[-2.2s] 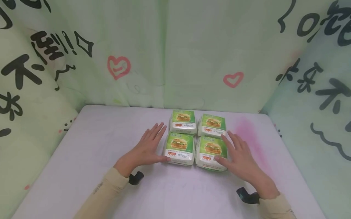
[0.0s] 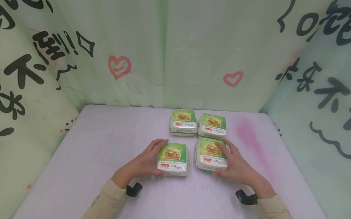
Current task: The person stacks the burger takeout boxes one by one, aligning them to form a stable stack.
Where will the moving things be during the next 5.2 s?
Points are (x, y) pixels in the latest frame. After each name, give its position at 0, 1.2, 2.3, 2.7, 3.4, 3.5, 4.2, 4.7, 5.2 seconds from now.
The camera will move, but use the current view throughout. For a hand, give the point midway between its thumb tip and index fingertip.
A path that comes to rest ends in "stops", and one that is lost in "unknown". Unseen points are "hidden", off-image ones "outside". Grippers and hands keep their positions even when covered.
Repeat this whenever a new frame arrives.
green and white burger box: (173, 158) (174, 158) (168, 159) (165, 164) (173, 172) (173, 173) hidden hidden (178, 174)
green and white burger box: (212, 155) (213, 150) (189, 151) (183, 151) (177, 153) stops
right hand: (218, 156) (220, 150) (196, 152) (189, 153) (184, 156) (184, 157) (186, 157) (188, 155) (197, 145)

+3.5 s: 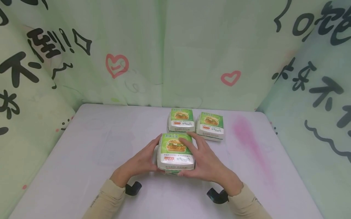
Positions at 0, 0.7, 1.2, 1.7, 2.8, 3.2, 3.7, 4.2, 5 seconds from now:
right hand: (183, 155) (184, 155) (187, 153) (195, 143) (216, 125) (216, 124) (217, 127) (218, 127) (217, 129)

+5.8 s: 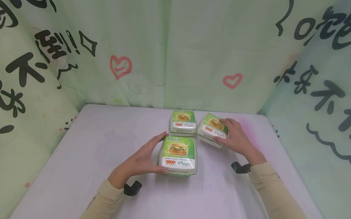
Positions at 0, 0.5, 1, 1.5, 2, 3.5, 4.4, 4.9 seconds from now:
green and white burger box: hidden hidden (178, 154) (178, 154) (178, 156) (179, 165) stops
green and white burger box: (213, 130) (212, 127) (206, 121) (198, 125) (190, 134) (184, 143) stops
right hand: (220, 129) (220, 126) (215, 123) (207, 128) (199, 136) (192, 145) stops

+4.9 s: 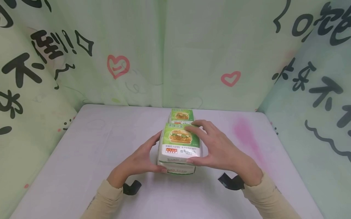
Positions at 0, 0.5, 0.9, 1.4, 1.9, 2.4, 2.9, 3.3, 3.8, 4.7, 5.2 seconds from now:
left hand: (171, 149) (171, 149) (171, 148) (169, 146) (169, 141) (171, 138) stops
right hand: (190, 143) (191, 143) (192, 142) (190, 137) (191, 137) (191, 136) (196, 131) (202, 128) (204, 125) (202, 122) (192, 122)

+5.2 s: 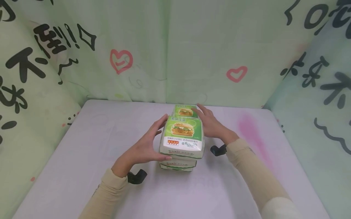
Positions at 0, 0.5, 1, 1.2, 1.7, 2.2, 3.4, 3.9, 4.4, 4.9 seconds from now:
green and white burger box: (185, 111) (186, 112) (187, 112) (188, 113) (192, 116) (195, 115) (202, 107) (205, 104) (206, 101) (203, 102)
right hand: (196, 119) (196, 121) (195, 121) (195, 122) (199, 122) (203, 118) (212, 109) (217, 107) (219, 103) (218, 104)

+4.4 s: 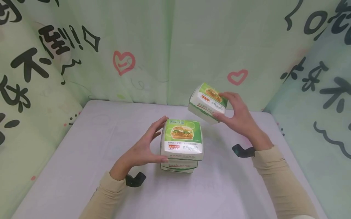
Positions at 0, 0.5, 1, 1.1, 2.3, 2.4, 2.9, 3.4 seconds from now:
green and white burger box: (182, 139) (182, 140) (183, 139) (183, 139) (182, 142) (182, 142) (183, 147) (183, 150)
green and white burger box: (208, 103) (205, 103) (204, 104) (202, 105) (198, 111) (197, 113) (188, 119) (188, 122)
right hand: (220, 105) (219, 106) (218, 107) (217, 108) (213, 114) (211, 114) (204, 120) (203, 123)

